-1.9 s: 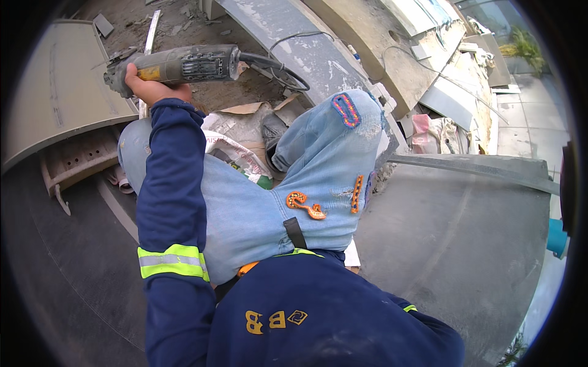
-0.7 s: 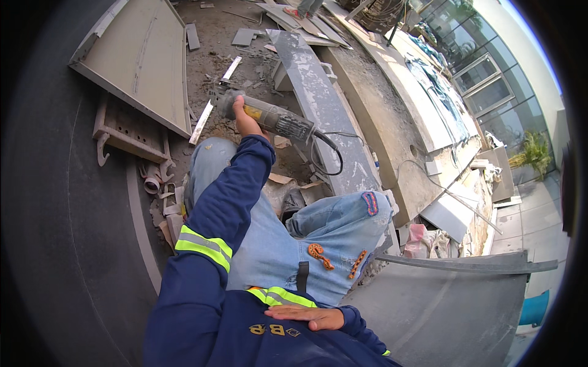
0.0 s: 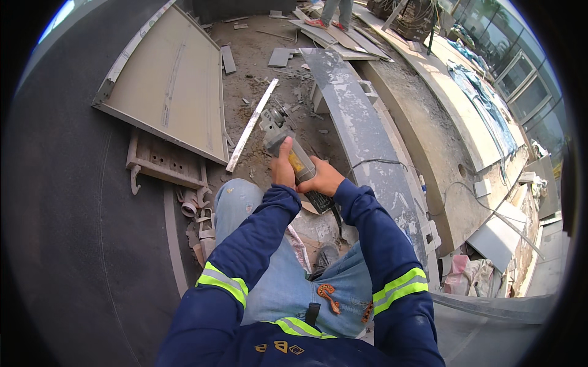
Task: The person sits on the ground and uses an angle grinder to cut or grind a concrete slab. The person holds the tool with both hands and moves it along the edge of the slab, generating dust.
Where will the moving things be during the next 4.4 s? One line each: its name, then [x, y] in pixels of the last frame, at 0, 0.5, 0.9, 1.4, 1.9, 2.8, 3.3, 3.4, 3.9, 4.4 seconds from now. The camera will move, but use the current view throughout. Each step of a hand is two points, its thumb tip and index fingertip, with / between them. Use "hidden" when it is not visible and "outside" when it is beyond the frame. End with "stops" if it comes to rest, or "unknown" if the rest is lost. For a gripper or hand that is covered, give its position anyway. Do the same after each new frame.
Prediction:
grey corded angle grinder with yellow label: [296, 158] [298, 138] [306, 139] [321, 150] [325, 154] [325, 140] [326, 133] [327, 127] [331, 135] [321, 136]
left hand: [285, 138]/[291, 143] [282, 120]/[292, 123] [291, 121]/[301, 125] [312, 131]/[318, 146] [321, 136]/[324, 146] [314, 124]/[327, 136] [313, 122]/[328, 131] [316, 117]/[330, 126] [318, 122]/[334, 131] [309, 126]/[325, 134]
right hand: [297, 190]/[306, 162] [304, 177]/[313, 152] [310, 178]/[321, 154] [325, 193]/[338, 168] [324, 193]/[335, 174] [326, 172]/[340, 158] [331, 159]/[342, 149] [331, 153]/[343, 143] [332, 161]/[345, 150] [319, 160]/[334, 152]

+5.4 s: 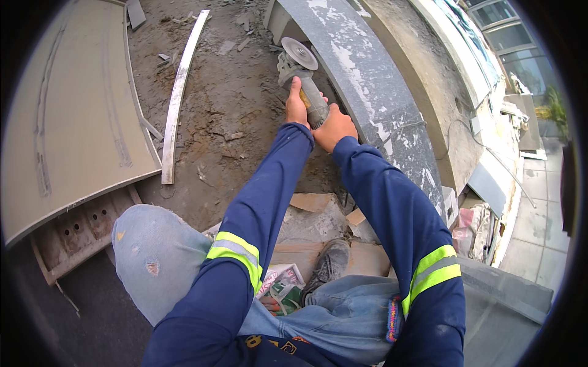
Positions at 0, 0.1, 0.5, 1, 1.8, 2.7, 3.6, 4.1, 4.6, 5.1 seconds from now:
grey corded angle grinder with yellow label: [308, 90] [308, 90] [310, 89] [310, 89] [311, 88] [308, 85] [306, 78] stops
left hand: [292, 76]/[313, 86] [293, 76]/[314, 85] [295, 76]/[317, 86] [296, 77]/[315, 85] [298, 75]/[318, 85] [295, 71]/[314, 82] [294, 64]/[312, 74] [293, 61]/[311, 72] stops
right hand: [308, 132]/[330, 116] [310, 132]/[330, 115] [313, 130]/[332, 114] [308, 130]/[331, 115] [310, 128]/[331, 114] [307, 126]/[327, 110] [303, 117]/[325, 101] [303, 113]/[325, 96] stops

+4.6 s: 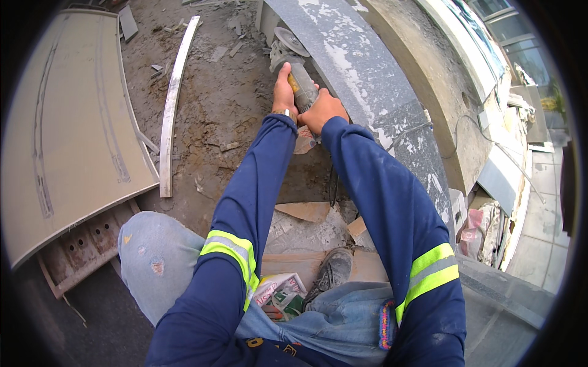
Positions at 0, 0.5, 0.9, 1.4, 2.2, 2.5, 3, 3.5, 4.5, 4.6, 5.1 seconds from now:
grey corded angle grinder with yellow label: [299, 78] [299, 79] [300, 82] [302, 84] [299, 78] [298, 74] [300, 81] [301, 84] stops
left hand: [285, 63]/[304, 71] [286, 64]/[304, 73] [286, 67]/[305, 77] [288, 70]/[307, 79] [287, 62]/[304, 71] [286, 59]/[303, 69] [288, 66]/[305, 75] [288, 70]/[308, 80] stops
right hand: [299, 116]/[321, 96] [300, 119]/[322, 99] [301, 125]/[324, 101] [306, 130]/[327, 109] [300, 117]/[322, 94] [299, 114]/[323, 90] [303, 124]/[327, 101] [304, 128]/[325, 106] [307, 136]/[330, 112] [306, 137]/[329, 113] [303, 133]/[326, 108]

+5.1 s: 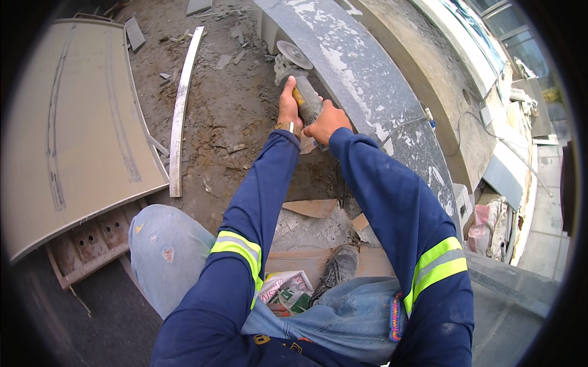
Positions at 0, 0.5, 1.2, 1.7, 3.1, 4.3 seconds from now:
right hand: [305, 132]/[326, 108] [303, 125]/[323, 102] [300, 118]/[322, 96] [301, 123]/[323, 99] [310, 139]/[330, 117] [305, 125]/[326, 104]

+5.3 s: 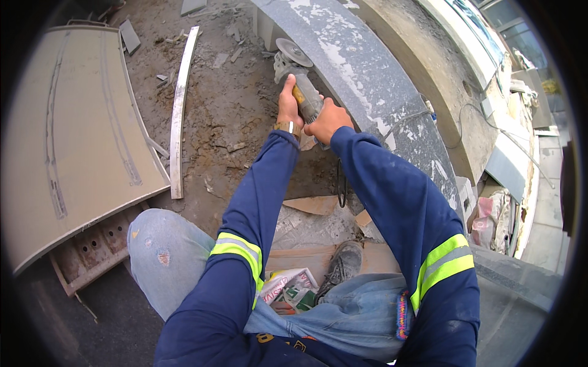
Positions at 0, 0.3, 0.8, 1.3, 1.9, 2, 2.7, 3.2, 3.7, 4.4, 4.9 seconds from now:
right hand: [307, 131]/[327, 107] [309, 132]/[328, 111] [310, 135]/[329, 114] [311, 136]/[330, 115] [305, 127]/[325, 105] [304, 126]/[324, 102] [304, 126]/[325, 102] [309, 135]/[328, 113] stops

